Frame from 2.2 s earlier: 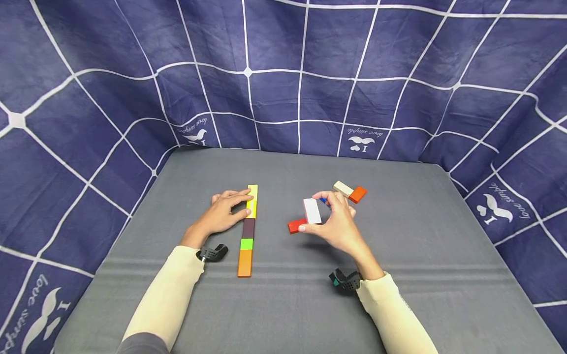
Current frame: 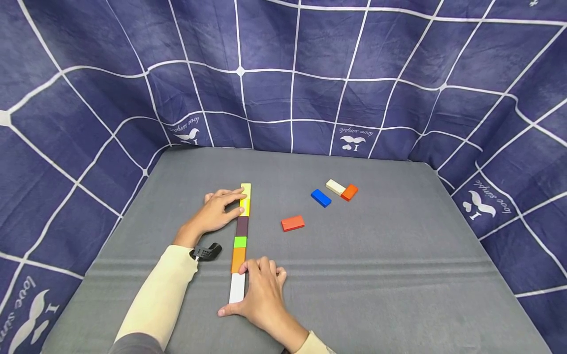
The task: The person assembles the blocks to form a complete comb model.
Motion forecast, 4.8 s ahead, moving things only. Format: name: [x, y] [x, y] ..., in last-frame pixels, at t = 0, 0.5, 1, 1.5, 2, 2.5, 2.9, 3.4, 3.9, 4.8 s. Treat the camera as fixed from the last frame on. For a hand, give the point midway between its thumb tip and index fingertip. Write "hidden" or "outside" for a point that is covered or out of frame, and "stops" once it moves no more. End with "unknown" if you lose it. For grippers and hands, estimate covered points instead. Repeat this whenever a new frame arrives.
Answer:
red rectangular block: [292, 223] [292, 223] [292, 223] [292, 223] [292, 223] [292, 223] [293, 223] [293, 218] [288, 200] [263, 184]
right hand: [224, 299] [224, 299] [229, 293] [267, 243] [292, 215] [292, 224] [295, 226] [294, 221] [288, 204] [261, 187]

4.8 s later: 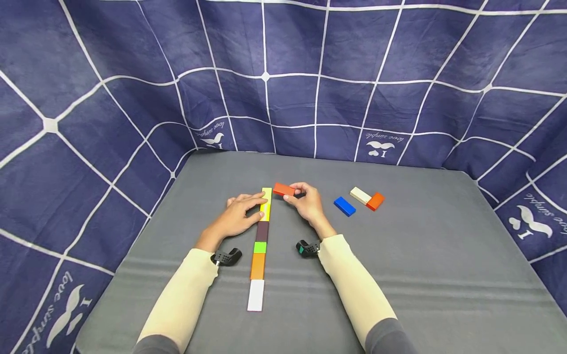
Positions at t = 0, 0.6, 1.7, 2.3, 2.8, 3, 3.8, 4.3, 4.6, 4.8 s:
right hand: [283, 192] [282, 192] [279, 189] [317, 179] [352, 182] [359, 186] [347, 200] [346, 207] stops

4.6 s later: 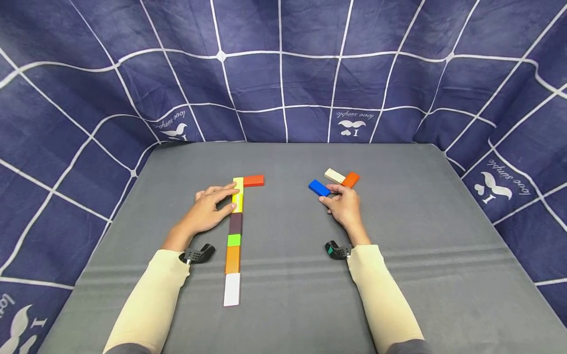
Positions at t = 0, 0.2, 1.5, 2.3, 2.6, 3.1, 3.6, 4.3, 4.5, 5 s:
blue rectangular block: [320, 189] [319, 188] [296, 179] [258, 191] [256, 194] [253, 199] stops
right hand: [321, 193] [320, 194] [298, 183] [259, 193] [256, 197] [254, 200] [252, 203] [254, 202] stops

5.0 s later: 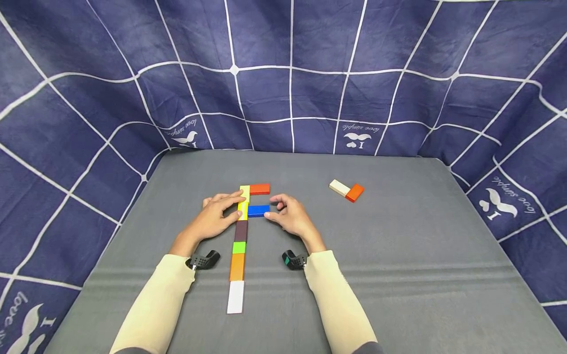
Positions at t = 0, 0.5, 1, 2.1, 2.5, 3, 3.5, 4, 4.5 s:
cream rectangular block: [340, 188] [340, 188] [340, 188] [340, 188] [340, 188] [340, 189] [338, 188] [335, 184] [327, 178]
right hand: [263, 210] [276, 201] [300, 186] [344, 183] [342, 189] [340, 190] [339, 189] [335, 185] [328, 181]

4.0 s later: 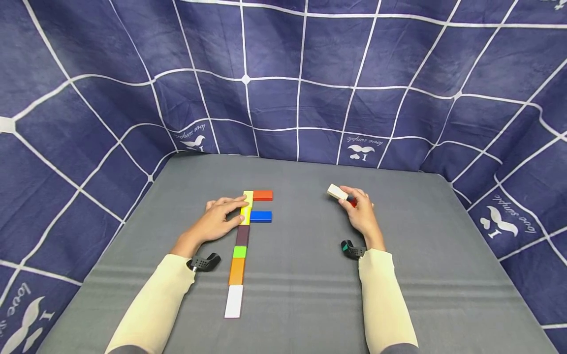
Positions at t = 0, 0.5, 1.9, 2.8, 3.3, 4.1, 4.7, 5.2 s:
cream rectangular block: [338, 193] [331, 187] [276, 215] [262, 232] stops
right hand: [338, 194] [332, 189] [275, 219] [259, 234] [257, 237] [257, 237] [260, 234] [268, 228]

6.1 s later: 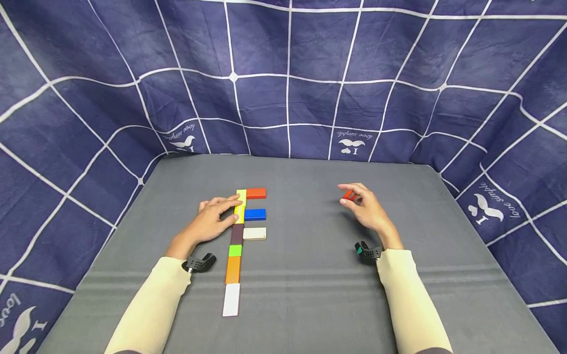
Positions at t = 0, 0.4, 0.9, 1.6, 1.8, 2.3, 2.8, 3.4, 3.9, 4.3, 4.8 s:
red-orange rectangular block: [349, 196] [349, 196] [349, 198] [349, 197] [350, 197] [349, 199] [338, 194] [307, 206] [278, 214] [262, 230] [253, 241]
right hand: [337, 195] [352, 194] [350, 198] [348, 201] [349, 200] [349, 202] [337, 198] [305, 210] [274, 220] [258, 233] [249, 246]

